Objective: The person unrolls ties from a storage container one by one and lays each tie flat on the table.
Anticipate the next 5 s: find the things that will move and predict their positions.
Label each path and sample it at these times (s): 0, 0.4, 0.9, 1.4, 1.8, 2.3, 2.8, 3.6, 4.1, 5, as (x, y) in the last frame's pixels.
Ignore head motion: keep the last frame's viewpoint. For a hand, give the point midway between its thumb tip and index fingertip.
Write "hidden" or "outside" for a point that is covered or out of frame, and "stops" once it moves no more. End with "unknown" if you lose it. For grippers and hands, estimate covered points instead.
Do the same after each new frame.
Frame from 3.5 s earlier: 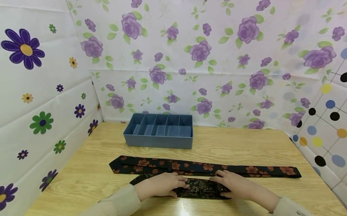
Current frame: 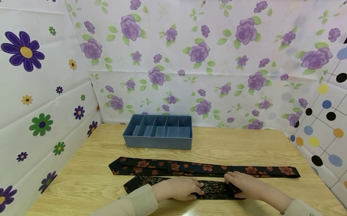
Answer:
black tie with gold pattern: (207, 189) (202, 190) (198, 190) (203, 190) (204, 190) (199, 188) (206, 189) (215, 189) stops
left hand: (197, 195) (190, 195) (189, 198) (193, 194) (192, 193) (186, 192) (196, 194) (205, 195) stops
right hand: (226, 190) (223, 190) (223, 192) (223, 191) (227, 191) (222, 190) (224, 190) (226, 192) (231, 193) (238, 193)

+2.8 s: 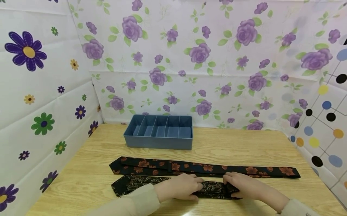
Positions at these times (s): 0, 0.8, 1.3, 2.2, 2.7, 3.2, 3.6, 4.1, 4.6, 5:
black tie with gold pattern: (206, 189) (215, 189) (216, 189) (216, 189) (218, 190) (163, 182) (166, 181) (169, 181) (172, 181) (166, 181)
left hand: (197, 194) (205, 195) (205, 195) (206, 194) (207, 194) (213, 194) (220, 196) (220, 196) (215, 194) (208, 193)
right hand: (224, 190) (226, 192) (231, 193) (238, 194) (240, 192) (241, 193) (242, 192) (244, 191) (241, 191) (233, 190)

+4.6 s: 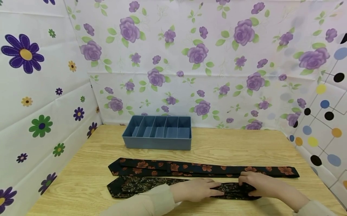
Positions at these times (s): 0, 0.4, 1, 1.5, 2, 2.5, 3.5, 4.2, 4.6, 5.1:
black tie with gold pattern: (171, 182) (165, 181) (168, 181) (171, 182) (173, 181) (174, 182) (177, 184) (178, 184) (180, 183) (182, 184)
left hand: (214, 195) (206, 194) (208, 196) (218, 195) (221, 195) (225, 194) (234, 195) (235, 195) unknown
right hand: (239, 191) (232, 190) (236, 191) (238, 192) (241, 192) (241, 192) (248, 192) (253, 193) (256, 194) (261, 195)

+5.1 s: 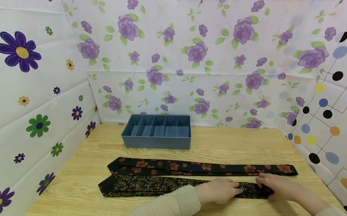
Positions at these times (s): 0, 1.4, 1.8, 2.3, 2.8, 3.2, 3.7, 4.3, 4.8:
black tie with gold pattern: (182, 182) (185, 182) (187, 182) (190, 182) (192, 183) (194, 183) (195, 182) (194, 182) (185, 180)
right hand: (260, 193) (272, 192) (275, 192) (279, 189) (282, 190) (286, 192) (293, 191) (295, 188) (290, 186)

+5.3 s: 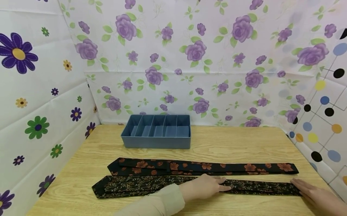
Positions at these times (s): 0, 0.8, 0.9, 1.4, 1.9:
black tie with gold pattern: (183, 180) (197, 185) (197, 185) (204, 185) (202, 185)
left hand: (221, 189) (203, 189) (201, 189) (193, 189) (187, 187)
right hand: (285, 186) (289, 193) (289, 193) (286, 186) unknown

